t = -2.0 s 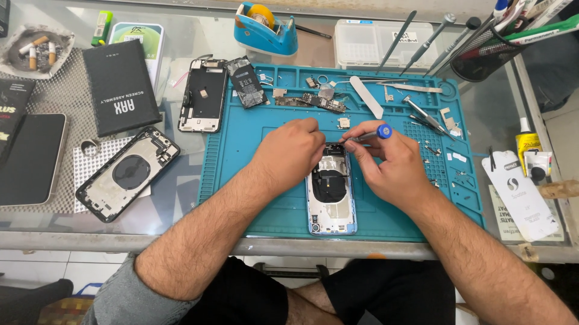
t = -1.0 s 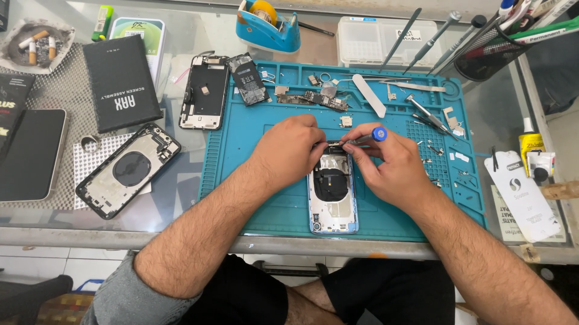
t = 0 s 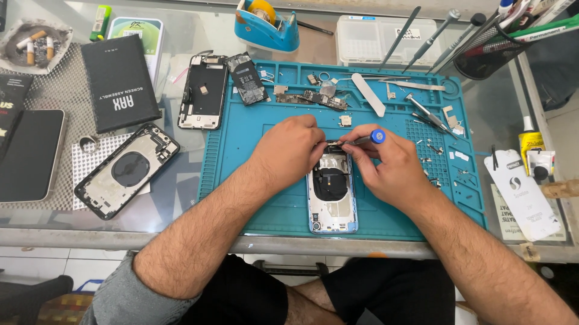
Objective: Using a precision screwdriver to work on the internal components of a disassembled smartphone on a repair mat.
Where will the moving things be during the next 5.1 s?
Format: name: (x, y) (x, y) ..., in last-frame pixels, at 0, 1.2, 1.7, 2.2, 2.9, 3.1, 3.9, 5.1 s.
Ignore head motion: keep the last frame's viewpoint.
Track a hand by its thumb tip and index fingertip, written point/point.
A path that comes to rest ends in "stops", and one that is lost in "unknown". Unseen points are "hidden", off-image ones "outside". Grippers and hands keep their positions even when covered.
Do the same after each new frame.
blue-capped precision screwdriver: (361, 141) (374, 133) (381, 118) (406, 163) (400, 192) (395, 192) (385, 198) (381, 198)
opened light blue phone housing: (331, 188) (331, 187) (328, 184) (310, 176) (316, 186) stops
left hand: (321, 142)/(316, 143) (322, 138)/(311, 135) (351, 188)/(317, 134) (313, 201)/(325, 156) (332, 216)/(337, 173) (332, 216)/(337, 172) (332, 213)/(337, 174) (331, 212)/(341, 169)
right hand: (347, 146)/(347, 139) (356, 138)/(361, 132) (365, 121)/(369, 117) (386, 167)/(395, 158) (378, 190)/(389, 185) (374, 191)/(384, 187) (363, 192)/(371, 191) (359, 190)/(365, 189)

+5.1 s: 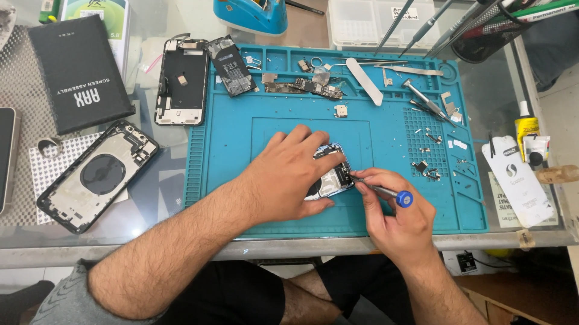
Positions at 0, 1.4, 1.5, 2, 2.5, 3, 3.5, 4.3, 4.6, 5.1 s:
blue-capped precision screwdriver: (381, 190) (394, 189) (400, 188) (444, 182) (455, 91) (441, 77) (433, 79) (427, 81) (452, 76) (450, 80)
opened light blue phone housing: (308, 179) (308, 179) (308, 179) (306, 175) (300, 175) (303, 171) stops
left hand: (327, 205)/(335, 160) (327, 205)/(338, 157) (327, 205)/(336, 158) (324, 202)/(335, 160) (318, 207)/(346, 159) (319, 204)/(345, 170) (320, 203)/(344, 169) (323, 201)/(343, 166) stops
right hand: (357, 181)/(364, 181) (371, 182)/(378, 183) (377, 181)/(384, 182) (422, 174)/(431, 166) (428, 107)/(478, 48) (416, 94)/(471, 44) (410, 94)/(461, 44) (406, 97)/(448, 49) (429, 91)/(480, 41) (430, 94)/(474, 44)

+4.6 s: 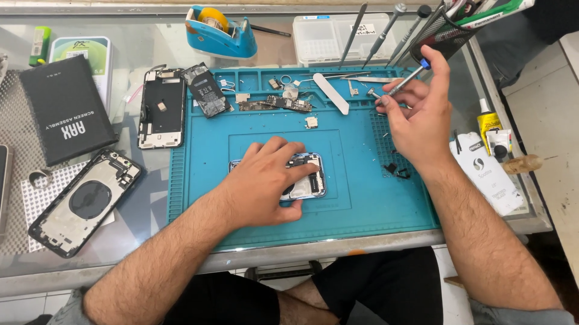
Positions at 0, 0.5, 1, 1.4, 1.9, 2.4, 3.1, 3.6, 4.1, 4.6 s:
blue-capped precision screwdriver: (404, 82) (403, 86) (404, 85) (403, 85) (400, 85) (400, 85) (401, 85) (368, 132) (379, 148) (379, 152)
right hand: (387, 98)/(421, 51) (389, 100)/(418, 53) (392, 100)/(419, 54) (390, 101)/(416, 55) (387, 101)/(412, 55) (388, 100)/(413, 55) (389, 99)/(414, 54) (354, 150)/(363, 118) (366, 158)/(375, 139) (365, 159)/(378, 143)

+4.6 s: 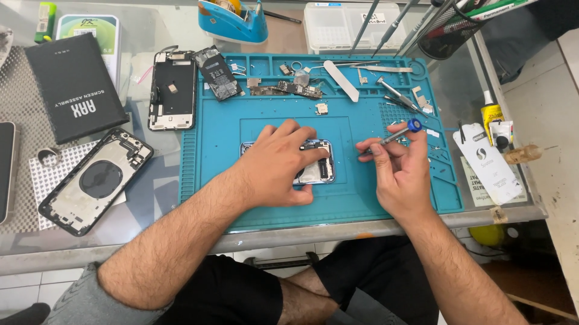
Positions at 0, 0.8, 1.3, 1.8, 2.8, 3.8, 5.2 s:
blue-capped precision screwdriver: (390, 138) (382, 143) (375, 147) (376, 147) (384, 145) (387, 144) (393, 136)
right hand: (376, 145)/(389, 130) (368, 149)/(379, 134) (362, 154)/(372, 142) (364, 155)/(374, 141) (374, 150)/(380, 132) (377, 149)/(386, 129) (376, 145)/(395, 118)

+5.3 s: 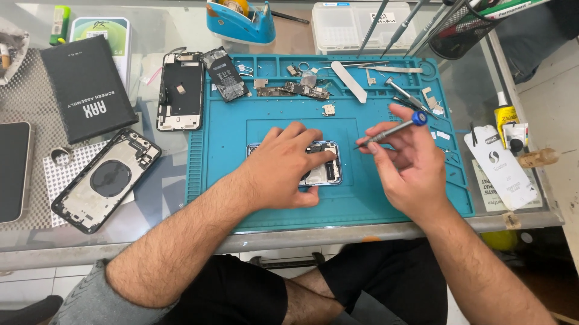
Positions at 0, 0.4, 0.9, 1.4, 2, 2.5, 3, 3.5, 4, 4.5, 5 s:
blue-capped precision screwdriver: (390, 132) (354, 119) (350, 122) (346, 126) stops
right hand: (372, 146)/(393, 107) (344, 137)/(368, 88) (339, 141)/(358, 97) (340, 140)/(354, 99) (336, 138)/(346, 104) (337, 136)/(346, 105) (339, 136)/(345, 104) (333, 140)/(340, 107) (345, 135)/(345, 102) (338, 137)/(344, 107) (338, 135)/(344, 109)

